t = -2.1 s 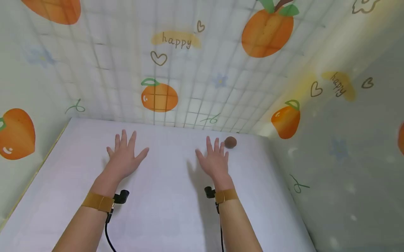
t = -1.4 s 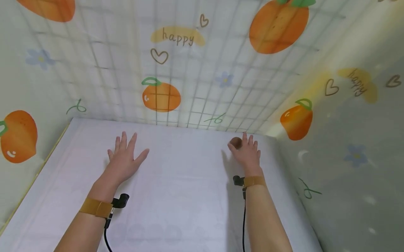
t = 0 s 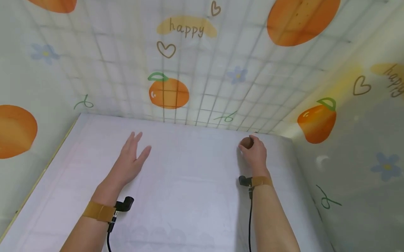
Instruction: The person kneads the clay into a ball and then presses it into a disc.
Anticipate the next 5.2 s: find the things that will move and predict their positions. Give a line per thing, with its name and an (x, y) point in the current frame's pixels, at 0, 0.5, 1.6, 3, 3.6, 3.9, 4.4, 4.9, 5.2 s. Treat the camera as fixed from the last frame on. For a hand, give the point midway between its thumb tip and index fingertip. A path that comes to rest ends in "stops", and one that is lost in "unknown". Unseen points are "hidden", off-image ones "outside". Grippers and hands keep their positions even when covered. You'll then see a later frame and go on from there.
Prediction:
brown clay ball: (247, 143) (245, 143) (224, 132) (181, 159) (167, 168) (166, 170) (161, 174) (167, 177) (163, 182)
right hand: (257, 140) (255, 140) (237, 127) (196, 155) (178, 165) (176, 166) (181, 157) (188, 140) (182, 147)

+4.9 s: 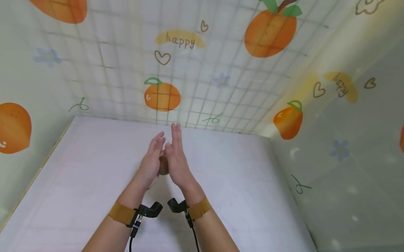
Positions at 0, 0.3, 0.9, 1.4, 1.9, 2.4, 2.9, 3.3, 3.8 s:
brown clay ball: (163, 166) (160, 170) (158, 170) (162, 170) (164, 166) (159, 167) (165, 167) (168, 166) (158, 174)
left hand: (177, 134) (171, 135) (167, 131) (167, 132) (173, 135) (167, 127) (169, 130) (177, 136) (166, 132)
right hand: (182, 133) (177, 138) (177, 141) (179, 138) (179, 125) (175, 136) (184, 135) (183, 126) (173, 148)

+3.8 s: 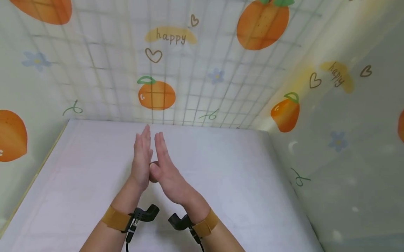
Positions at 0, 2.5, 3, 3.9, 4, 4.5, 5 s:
right hand: (168, 145) (162, 138) (169, 148) (162, 150) (162, 149) (171, 139) (161, 139)

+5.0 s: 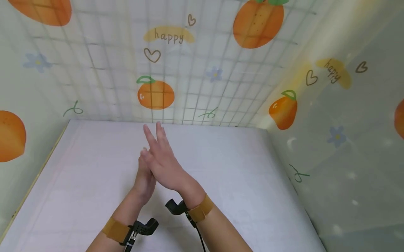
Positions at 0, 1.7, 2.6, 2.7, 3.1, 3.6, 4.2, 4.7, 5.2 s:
right hand: (160, 137) (159, 138) (153, 138) (160, 133) (158, 145) (164, 133) (148, 148) (167, 131) (157, 142)

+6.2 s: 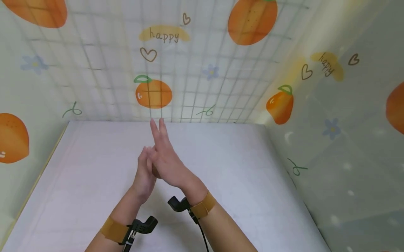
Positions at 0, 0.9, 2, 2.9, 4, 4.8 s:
brown clay ball: (156, 172) hidden (154, 168) (155, 173) hidden (145, 176)
left hand: (169, 143) (165, 139) (157, 140) (158, 143) unknown
right hand: (164, 133) (160, 139) (171, 134) (170, 139) (153, 144) (153, 142)

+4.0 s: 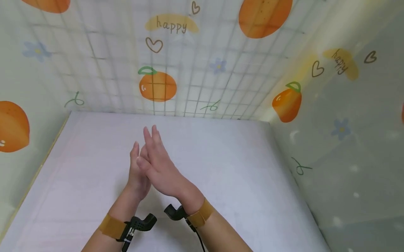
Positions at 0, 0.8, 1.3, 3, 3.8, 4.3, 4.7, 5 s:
brown clay ball: hidden (150, 172) (152, 167) (155, 167) (157, 165) (157, 164) (158, 164) (151, 164)
right hand: (158, 140) (159, 137) (165, 134) (169, 134) (172, 131) (161, 138) (174, 133) (164, 141)

